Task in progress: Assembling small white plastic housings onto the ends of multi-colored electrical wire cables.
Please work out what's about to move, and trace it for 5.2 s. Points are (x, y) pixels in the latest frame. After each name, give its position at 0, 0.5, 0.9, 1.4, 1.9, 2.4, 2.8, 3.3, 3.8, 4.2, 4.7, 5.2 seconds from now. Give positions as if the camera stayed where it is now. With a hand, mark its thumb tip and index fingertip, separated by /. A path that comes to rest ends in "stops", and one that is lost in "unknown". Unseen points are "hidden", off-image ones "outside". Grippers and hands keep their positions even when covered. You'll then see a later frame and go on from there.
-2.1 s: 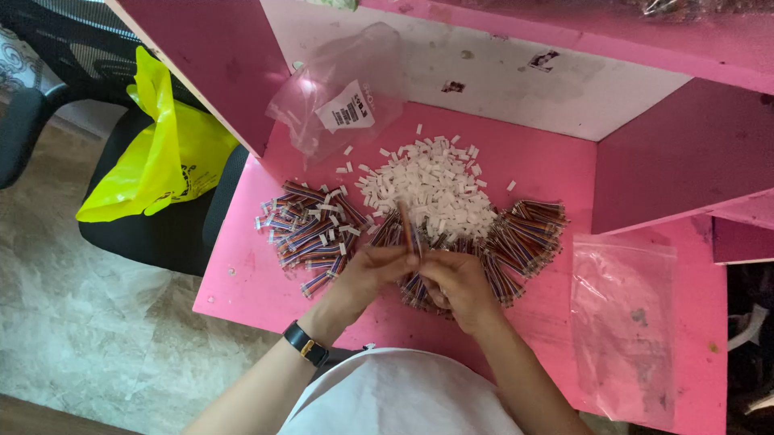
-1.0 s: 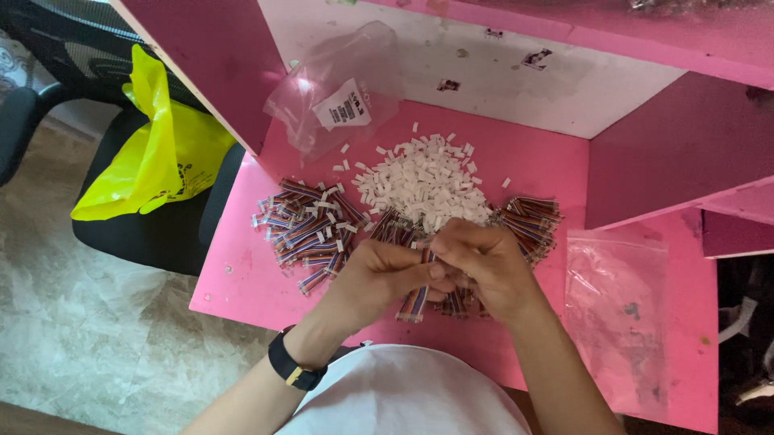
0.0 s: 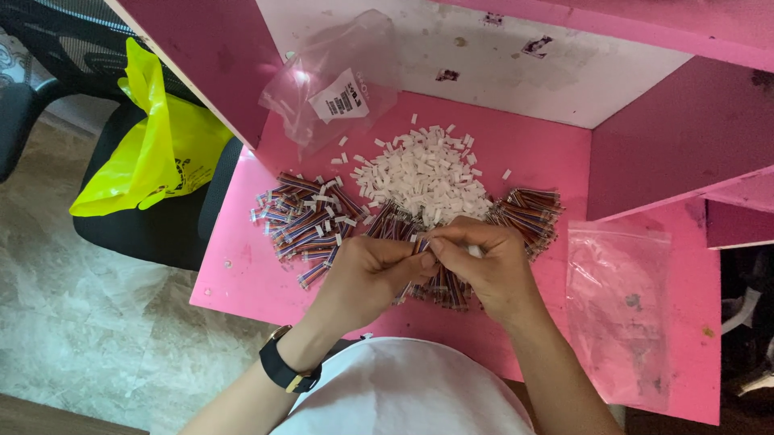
multi-colored ribbon cable: (411, 272) (412, 291) (394, 278) (391, 282) (379, 275) (384, 301) (374, 303) (363, 309) (361, 302) (363, 301) stops
small white plastic housing: hidden hidden hidden hidden (406, 240) (415, 272) (406, 273) (408, 290) (412, 285) (413, 283) stops
handful of white plastic housings: (474, 250) (465, 263) (457, 273) (448, 278) (445, 278) (445, 289) (434, 295) (452, 302) (455, 301) (458, 302) stops
left hand: (427, 262)/(430, 276) (436, 265)/(435, 286) (414, 248)/(421, 254) (417, 258)/(430, 254) (398, 252)/(408, 250) (404, 289)/(415, 287) (394, 285)/(408, 285) (389, 305)/(395, 316) (388, 295)/(399, 304) (394, 296)/(400, 305) (395, 292)/(403, 296) (397, 289)/(403, 290)
right hand: (433, 243)/(426, 238) (428, 242)/(417, 254) (431, 231)/(416, 238) (428, 236)/(412, 245) (433, 232)/(409, 242) (426, 263)/(420, 258) (417, 270)/(404, 275) (422, 289)/(408, 278) (427, 285)/(411, 275) (430, 284)/(414, 272) (427, 282)/(413, 270) (429, 277)/(414, 265)

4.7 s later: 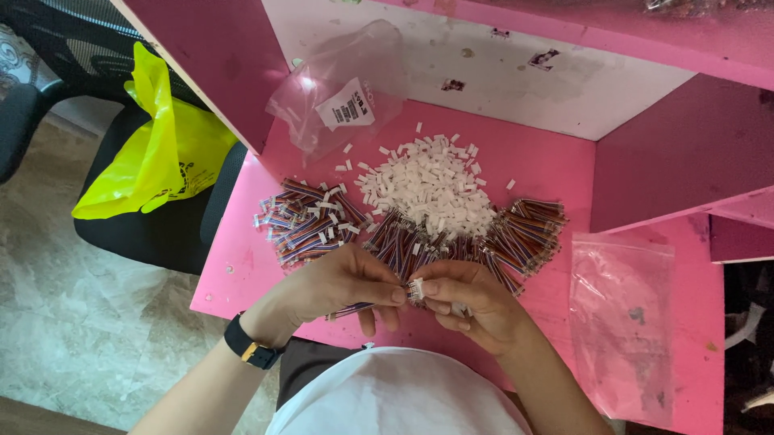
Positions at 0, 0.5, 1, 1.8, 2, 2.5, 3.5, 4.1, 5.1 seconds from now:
multi-colored ribbon cable: (365, 304) (366, 302) (372, 284) (371, 284) (373, 285) (374, 267) hidden hidden hidden
multi-colored ribbon cable: hidden hidden hidden hidden hidden hidden (421, 248) (408, 270) (408, 290)
small white plastic housing: (417, 289) (416, 285) (412, 269) (409, 278) (411, 280) (407, 266) hidden hidden hidden
handful of white plastic housings: (461, 309) (465, 309) (449, 277) (441, 284) (443, 283) (438, 275) (448, 295) hidden hidden
left hand: (399, 300)/(406, 304) (401, 296)/(406, 298) (401, 280)/(409, 294) (391, 285)/(394, 295) (392, 284)/(401, 299) (392, 273)/(388, 275) (422, 260)/(425, 266) (417, 241)/(425, 251) (432, 272)/(429, 289)
right hand: (430, 290)/(416, 277) (432, 285)/(417, 273) (419, 281)/(415, 269) (409, 287)/(407, 275) (413, 287)/(411, 277) (411, 273)/(407, 264) (436, 271)/(432, 281) (446, 262)/(433, 268) (440, 254)/(438, 249)

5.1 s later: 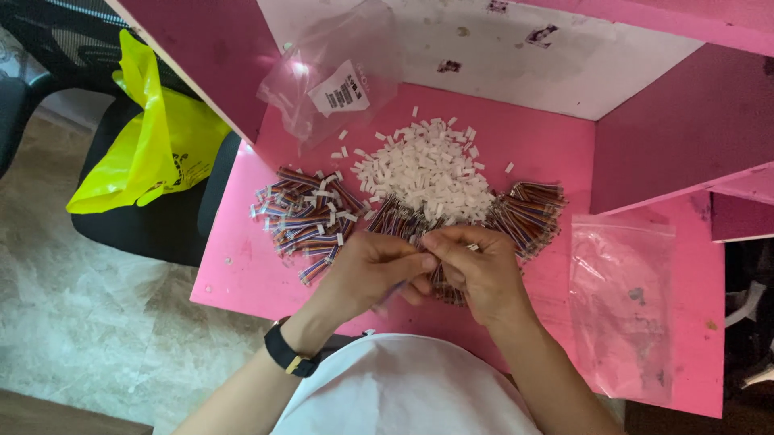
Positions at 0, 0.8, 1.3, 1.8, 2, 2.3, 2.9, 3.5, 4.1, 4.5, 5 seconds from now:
multi-colored ribbon cable: (400, 279) (385, 280) (373, 290) (371, 285) (367, 285) (367, 284) (369, 282) (370, 279) (376, 265) (374, 262) (372, 254)
small white plastic housing: hidden (421, 258) (416, 272) (418, 271) (416, 270) (416, 271) (416, 269) (415, 268) (416, 258) (412, 256) (405, 251)
handful of white plastic housings: hidden (453, 290) (461, 290) (462, 290) (460, 290) (462, 290) (463, 289) (464, 287) (453, 263) (447, 263) (438, 260)
left hand: (424, 260)/(422, 277) (407, 269)/(417, 278) (398, 279)/(406, 290) (401, 279)/(402, 287) (399, 280)/(400, 289) (399, 279)/(398, 290) (399, 277)/(400, 286) (400, 276)/(401, 282) (401, 265)/(405, 273) (392, 261)/(399, 274) (385, 260)/(393, 269)
right hand: (432, 242)/(430, 237) (429, 269)/(418, 253) (432, 275)/(415, 261) (431, 274)/(415, 260) (428, 276)/(415, 259) (429, 278)/(416, 259) (429, 274)/(417, 255) (430, 272)/(416, 256) (418, 268)/(415, 253) (412, 269)/(412, 255) (406, 264)/(404, 251)

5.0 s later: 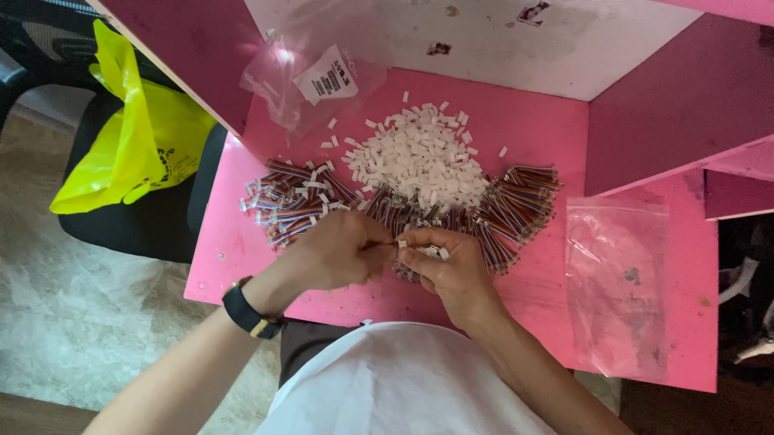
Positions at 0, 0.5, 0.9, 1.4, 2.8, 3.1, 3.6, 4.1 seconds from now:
multi-colored ribbon cable: (369, 248) (342, 234) (375, 238) (368, 240) hidden hidden hidden hidden
multi-colored ribbon cable: hidden hidden hidden hidden (408, 209) (410, 218) (391, 218) (387, 216)
small white plastic housing: (403, 244) (376, 225) (408, 231) (401, 235) hidden hidden hidden hidden
handful of white plastic housings: (437, 253) (442, 248) (445, 245) hidden hidden hidden (465, 234) (439, 246)
left hand: (383, 254)/(391, 263) (361, 234)/(374, 247) (390, 238)/(390, 249) (396, 246)/(383, 246) (406, 219)/(409, 239) (418, 213)/(405, 218) (400, 252)/(378, 255) (391, 222)/(374, 223)
right hand: (404, 257)/(401, 244) (433, 233)/(421, 239) (416, 242)/(411, 243) (405, 244)/(402, 250) (418, 228)/(417, 244) (420, 222)/(417, 219) (457, 211)/(446, 200) (423, 217)/(423, 236)

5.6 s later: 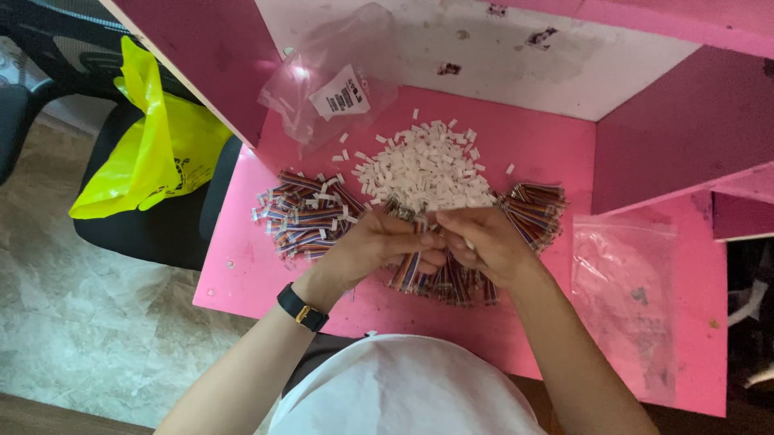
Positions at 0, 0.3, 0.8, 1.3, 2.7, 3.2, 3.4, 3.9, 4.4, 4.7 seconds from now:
multi-colored ribbon cable: (410, 259) (398, 251) (398, 249) (394, 252) (378, 233) (377, 232) (375, 233) (375, 234) (378, 234) (382, 234)
left hand: (429, 238)/(436, 246) (422, 232)/(428, 238) (420, 233)/(430, 234) (421, 243)/(432, 239) (416, 226)/(417, 230) (415, 225)/(418, 228) (413, 227)/(415, 230) stops
right hand: (441, 208)/(454, 243) (435, 215)/(433, 218) (442, 211)/(422, 204) (441, 212)/(431, 211) (442, 216)/(429, 205) (439, 213)/(427, 202) (442, 218)/(428, 205) (438, 218)/(426, 208) (435, 223)/(428, 212) (435, 224)/(428, 215)

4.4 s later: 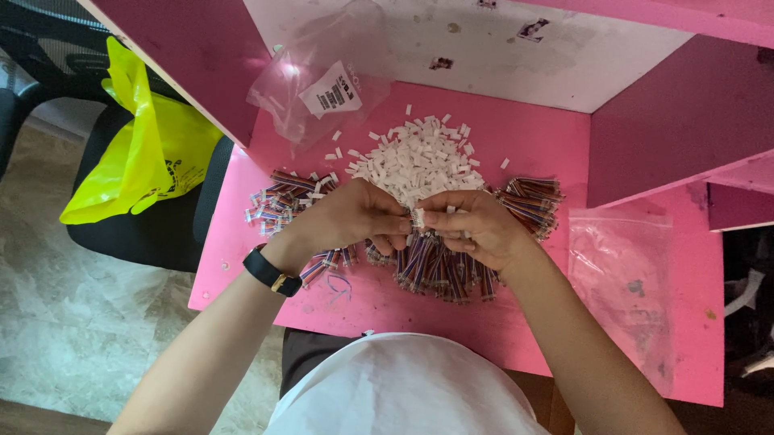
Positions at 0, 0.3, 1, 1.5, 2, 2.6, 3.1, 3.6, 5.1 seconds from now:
multi-colored ribbon cable: hidden hidden hidden hidden hidden hidden hidden (414, 243) (405, 256)
handful of white plastic housings: (466, 233) (468, 233) (460, 211) (458, 212) (449, 221) (445, 224) (476, 226) hidden hidden
left hand: (407, 228)/(408, 231) (407, 229)/(411, 231) (412, 219)/(416, 230) (411, 224)/(420, 223) (401, 231)/(408, 240) (405, 239)/(403, 247) (393, 259)/(379, 255) (425, 241)/(418, 244) (426, 229)/(432, 238)
right hand: (431, 220)/(425, 209) (432, 221)/(424, 212) (429, 215)/(427, 207) (433, 217)/(428, 208) (424, 229)/(418, 220) (414, 227)/(412, 216) (462, 192)/(450, 193) (422, 241)/(425, 265) (429, 205)/(427, 213)

